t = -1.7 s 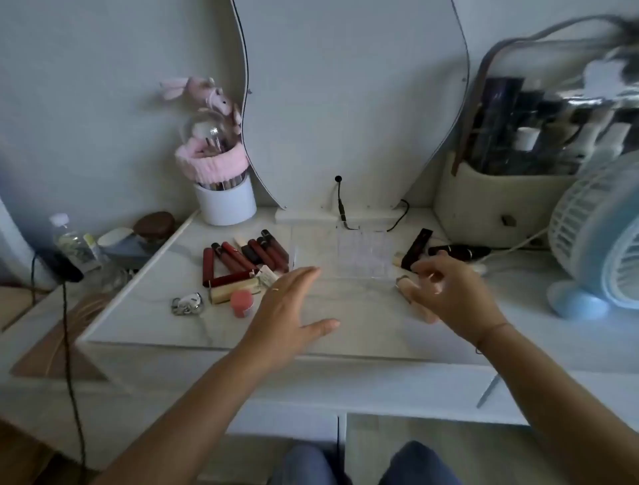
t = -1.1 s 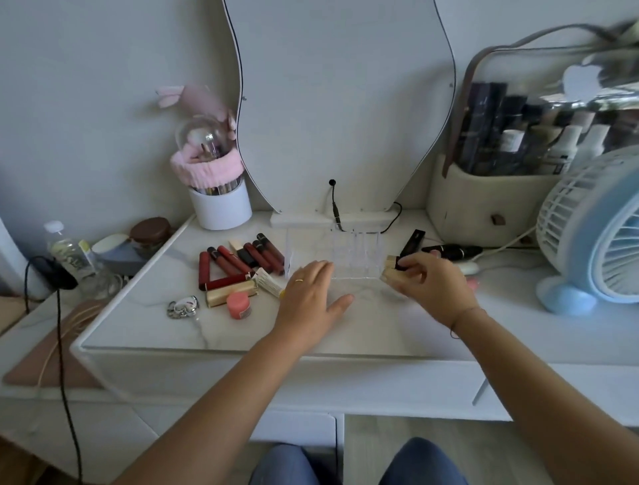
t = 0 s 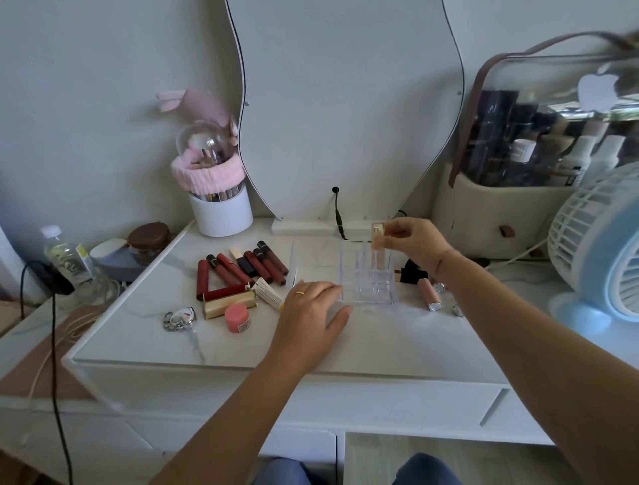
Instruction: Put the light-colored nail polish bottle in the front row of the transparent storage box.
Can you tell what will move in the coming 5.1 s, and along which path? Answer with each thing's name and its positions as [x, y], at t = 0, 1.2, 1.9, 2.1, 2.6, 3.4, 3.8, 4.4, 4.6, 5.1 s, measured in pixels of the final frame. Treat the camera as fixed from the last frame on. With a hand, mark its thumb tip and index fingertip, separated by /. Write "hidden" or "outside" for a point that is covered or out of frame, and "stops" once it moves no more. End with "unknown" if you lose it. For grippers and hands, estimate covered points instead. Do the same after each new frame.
peach lipstick with silver end: [428, 294] [408, 279] [353, 273] [350, 280] stops
pink lipstick with silver end: [471, 304] [471, 304] [471, 304] [471, 304] [464, 305] [452, 305] [423, 290] [368, 283] stops
right hand: [373, 240]/[376, 235] [407, 281]/[402, 266] [351, 269]/[353, 258] [346, 273]/[349, 265] [443, 278]/[455, 269] [443, 315]/[447, 292] [420, 293]/[421, 285] [367, 275]/[368, 265] [369, 274]/[371, 261] [430, 284]/[431, 270]

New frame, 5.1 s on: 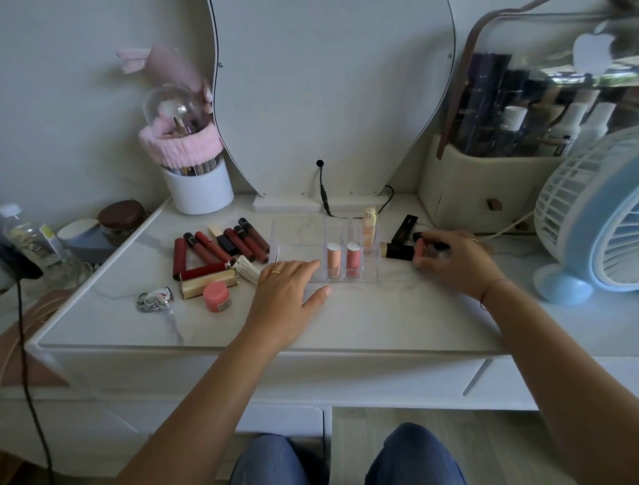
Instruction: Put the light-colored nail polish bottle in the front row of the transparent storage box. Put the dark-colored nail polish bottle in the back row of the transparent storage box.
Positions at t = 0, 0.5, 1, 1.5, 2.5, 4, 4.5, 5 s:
dusty rose lipstick with silver end: [419, 250] [413, 260] [374, 243] [372, 260] stops
white lip balm tube: [459, 257] [459, 257] [459, 257] [459, 257] [403, 221] [370, 233] stops
short black and gold lipstick: [397, 251] [397, 251] [397, 251] [397, 251] [397, 251] [400, 250] [366, 222] [348, 217]
left hand: [326, 285]/[317, 258] [326, 285]/[317, 257] [326, 284]/[317, 257] [327, 284]/[318, 256] [326, 285]/[317, 256] [326, 284]/[319, 256] [361, 218]/[354, 197] [347, 211]/[349, 192]
right hand: [416, 259]/[418, 245] [411, 263]/[408, 239] [377, 241]/[378, 221] [396, 269]/[397, 240] [398, 222]/[396, 211] [399, 256]/[398, 242] [367, 238]/[367, 222] [414, 233]/[411, 227]

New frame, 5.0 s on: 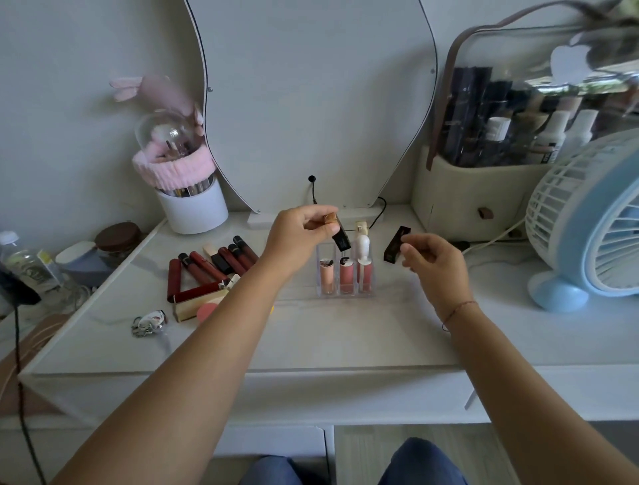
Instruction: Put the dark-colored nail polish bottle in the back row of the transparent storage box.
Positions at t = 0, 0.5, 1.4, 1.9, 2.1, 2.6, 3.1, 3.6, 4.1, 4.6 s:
short black and gold lipstick: [337, 233] [342, 247] stops
long black square lipstick: [396, 244] [396, 244] [393, 247] [397, 237] [373, 200] [325, 225] [321, 215] [321, 242] stops
black bullet-shaped lipstick: hidden hidden hidden [417, 250] [417, 250] [417, 250] [417, 250] [417, 250] [417, 250] [432, 251]
left hand: [337, 227]/[339, 208] [346, 247]/[349, 235] [328, 290]/[321, 271] stops
right hand: [405, 245]/[402, 240] [406, 253]/[404, 249] [389, 250]/[396, 208] [400, 224]/[399, 202] [380, 188]/[381, 155] [333, 216]/[329, 195] [327, 206]/[321, 188] [321, 232]/[315, 222] [400, 234]/[399, 221] [435, 259]/[431, 247]

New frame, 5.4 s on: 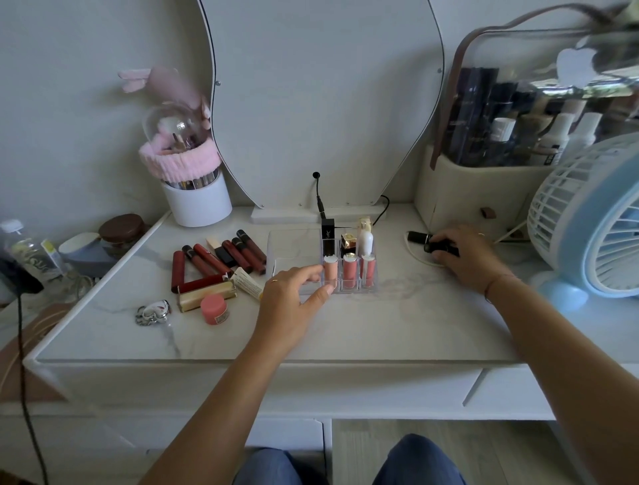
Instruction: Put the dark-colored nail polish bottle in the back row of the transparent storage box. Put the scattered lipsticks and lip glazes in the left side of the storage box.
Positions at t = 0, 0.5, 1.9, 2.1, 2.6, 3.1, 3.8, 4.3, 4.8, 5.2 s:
black bullet-shaped lipstick: [439, 246] [382, 195] [339, 227] stops
black bullet-shaped lipstick: [419, 238] [419, 238] [423, 237] [424, 242] [409, 219] [339, 224] [329, 243] stops
dark red lip glaze tube: [178, 271] [178, 271] [178, 271] [178, 271] [178, 271] [178, 271] [178, 271] [178, 271] [197, 205] [264, 219]
left hand: [330, 284]/[325, 264] [331, 284]/[324, 264] [329, 284]/[324, 265] [330, 284]/[324, 264] [329, 285]/[325, 264] [331, 282]/[324, 262] [212, 242]/[210, 231] [193, 262]/[179, 261] [202, 199]/[198, 185] [266, 215]/[266, 205]
right hand: [434, 253]/[429, 245] [373, 192]/[380, 179] [421, 243]/[417, 231] [425, 247]/[422, 232] [407, 223]/[404, 214] [337, 229]/[337, 209] [338, 259]/[363, 208] [342, 290]/[361, 222] stops

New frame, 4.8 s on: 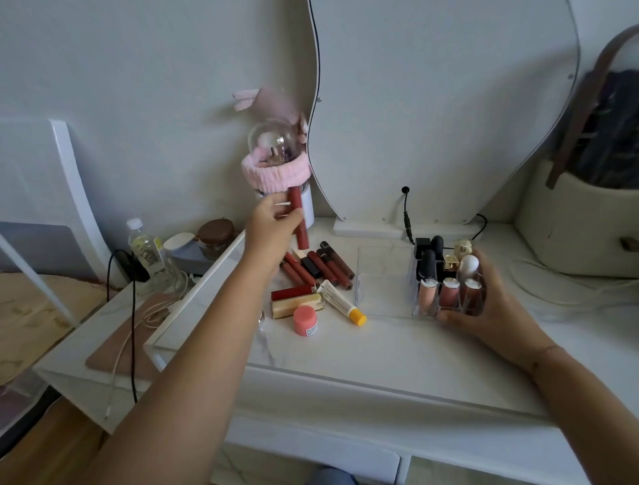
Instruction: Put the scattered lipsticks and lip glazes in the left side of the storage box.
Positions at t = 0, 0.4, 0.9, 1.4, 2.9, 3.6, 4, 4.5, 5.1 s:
dark red lip glaze tube: [299, 218] [366, 234] [376, 253] stops
coral lip gloss with black cap: [291, 273] [291, 273] [291, 273] [290, 271] [281, 265] [387, 216] [382, 245] stops
left hand: [300, 211]/[298, 197] [360, 231]/[359, 220] [368, 254]/[367, 237] [293, 243]/[288, 237] [279, 250]/[268, 243] [389, 193]/[386, 177] [388, 225]/[386, 211] [371, 214]/[364, 205] [296, 256]/[287, 248]

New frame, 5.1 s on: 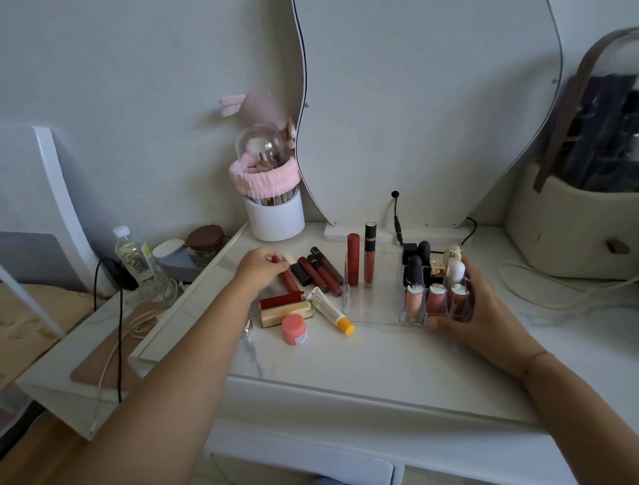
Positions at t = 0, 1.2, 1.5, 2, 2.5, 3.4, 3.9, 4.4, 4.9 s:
lip glaze with bright red cap: [286, 275] [388, 218] [382, 252] stops
slim gold and black lipstick: [296, 269] [296, 269] [296, 269] [296, 269] [296, 268] [338, 241] [352, 268] stops
left hand: [286, 263]/[277, 254] [390, 202]/[390, 183] [390, 238]/[388, 222] [330, 223]/[322, 207] [309, 270]/[284, 244] [340, 225]/[341, 201] [358, 257]/[351, 232] [360, 258]/[349, 230] [332, 232]/[319, 217]

